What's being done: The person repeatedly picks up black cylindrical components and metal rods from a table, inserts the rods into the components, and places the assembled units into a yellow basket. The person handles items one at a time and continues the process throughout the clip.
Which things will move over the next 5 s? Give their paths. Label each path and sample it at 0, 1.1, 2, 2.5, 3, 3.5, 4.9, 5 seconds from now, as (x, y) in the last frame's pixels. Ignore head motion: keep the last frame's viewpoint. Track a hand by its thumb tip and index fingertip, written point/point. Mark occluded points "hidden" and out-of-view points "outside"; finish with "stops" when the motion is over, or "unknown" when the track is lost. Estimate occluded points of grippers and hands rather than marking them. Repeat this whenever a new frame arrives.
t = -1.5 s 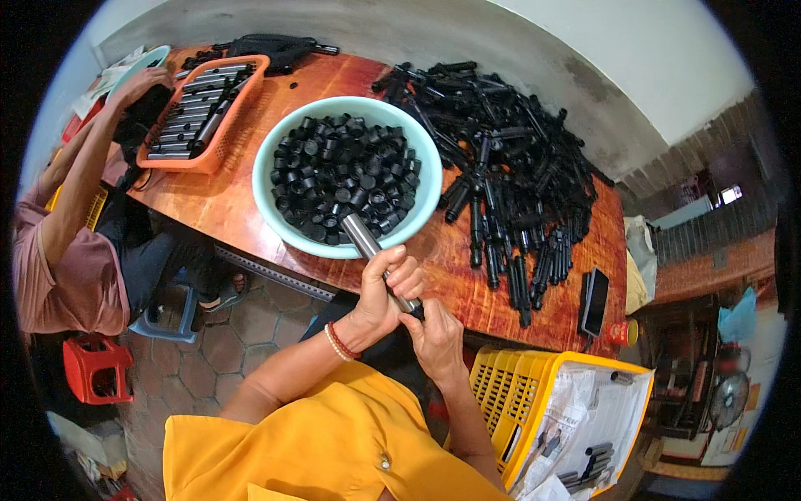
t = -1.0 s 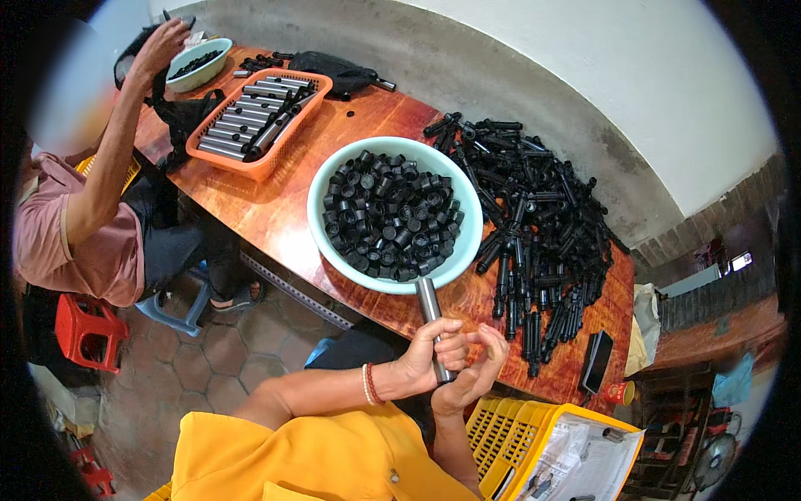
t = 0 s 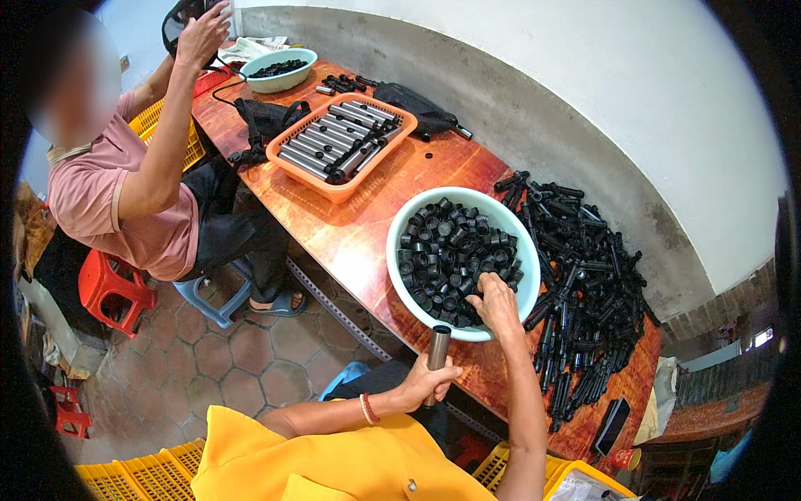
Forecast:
silver metal tube: (436, 363) (513, 359) (513, 360) (512, 360) (511, 361) (512, 361) (504, 359) (505, 359)
left hand: (462, 369)/(441, 376) (520, 366)/(518, 358) (514, 370)/(521, 357) (518, 371)/(526, 354) (519, 373)/(526, 354) (520, 371)/(525, 359) outside outside
right hand: (475, 298)/(483, 288) (527, 353)/(543, 346) (526, 363)/(541, 352) (519, 362)/(530, 344) (520, 363)/(530, 350) (517, 363)/(529, 350) stops

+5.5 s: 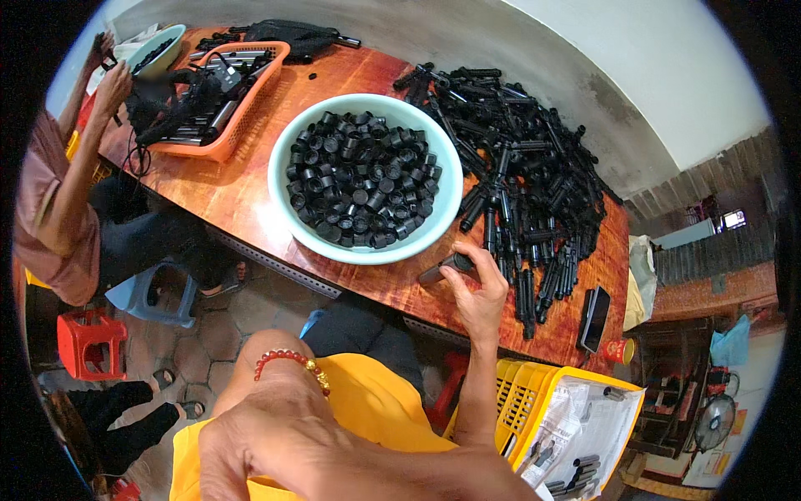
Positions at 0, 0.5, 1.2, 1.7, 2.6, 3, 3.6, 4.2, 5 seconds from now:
black plastic cap: (462, 263) (463, 262) (459, 263) (463, 266) (463, 265) (459, 264) (469, 272) (455, 278) hidden
left hand: outside outside outside outside outside outside (420, 328)/(430, 306) (461, 299)/(457, 286) (447, 313)/(454, 297)
right hand: (448, 269)/(460, 247) (445, 269)/(459, 247) (443, 270)/(457, 246) (446, 270)/(460, 248) (446, 271)/(460, 248) (444, 272)/(458, 249) (453, 277)/(467, 255) (444, 291)/(458, 261) (400, 292)/(414, 289)

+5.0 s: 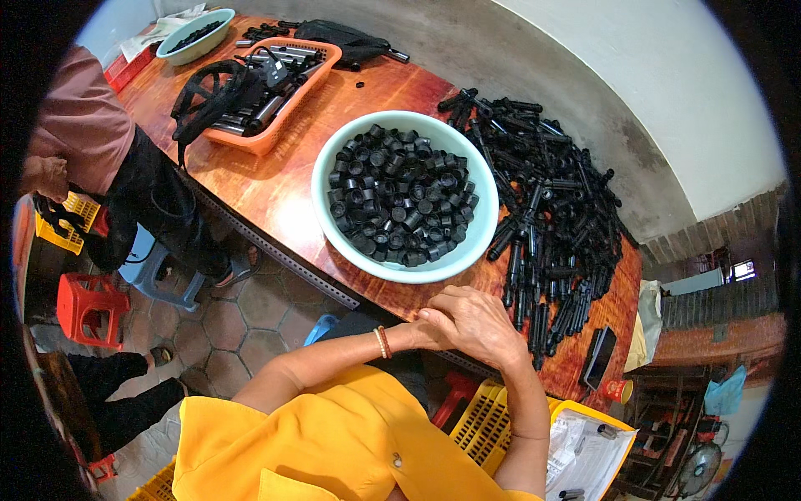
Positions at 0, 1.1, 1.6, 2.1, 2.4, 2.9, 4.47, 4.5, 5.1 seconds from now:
left hand: (463, 335)/(472, 321) (479, 329)/(492, 314) (493, 319)/(502, 307) (486, 327)/(496, 313) (485, 326)/(493, 317) (502, 320)/(506, 310) (480, 327)/(484, 312) (478, 327)/(483, 313) (474, 331)/(480, 316)
right hand: (427, 312)/(439, 310) (446, 297)/(456, 294) (482, 258)/(459, 278) (447, 290)/(458, 296) (451, 279)/(460, 290) (505, 306)/(514, 294) (445, 290)/(456, 294) (441, 290)/(454, 295) (435, 286)/(449, 295)

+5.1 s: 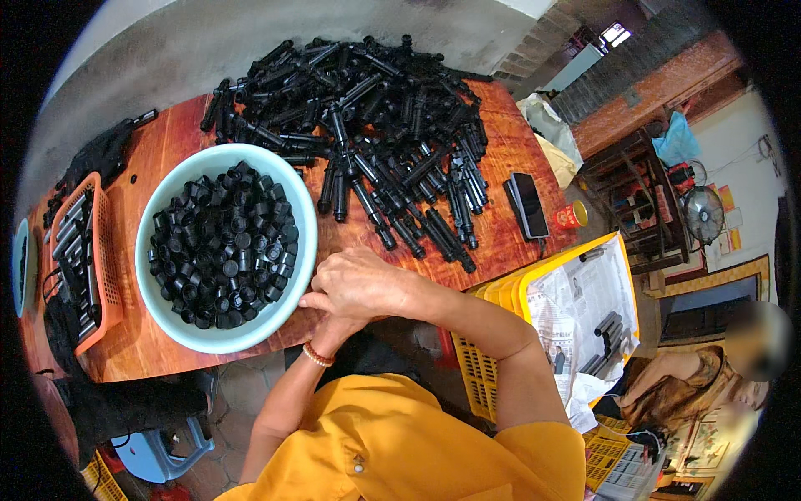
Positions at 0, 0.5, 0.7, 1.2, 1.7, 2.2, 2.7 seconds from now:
left hand: (379, 298)/(374, 279) (369, 271)/(363, 253) (367, 280)/(362, 262) (371, 290)/(365, 270) (378, 295)/(372, 275) (384, 295)/(377, 272) (394, 284)/(384, 262)
right hand: (306, 302)/(329, 290) (311, 318)/(331, 295) (308, 323)/(330, 298) (296, 312)/(323, 294) (296, 308)/(323, 294) (302, 301)/(310, 290) (307, 290)/(328, 283)

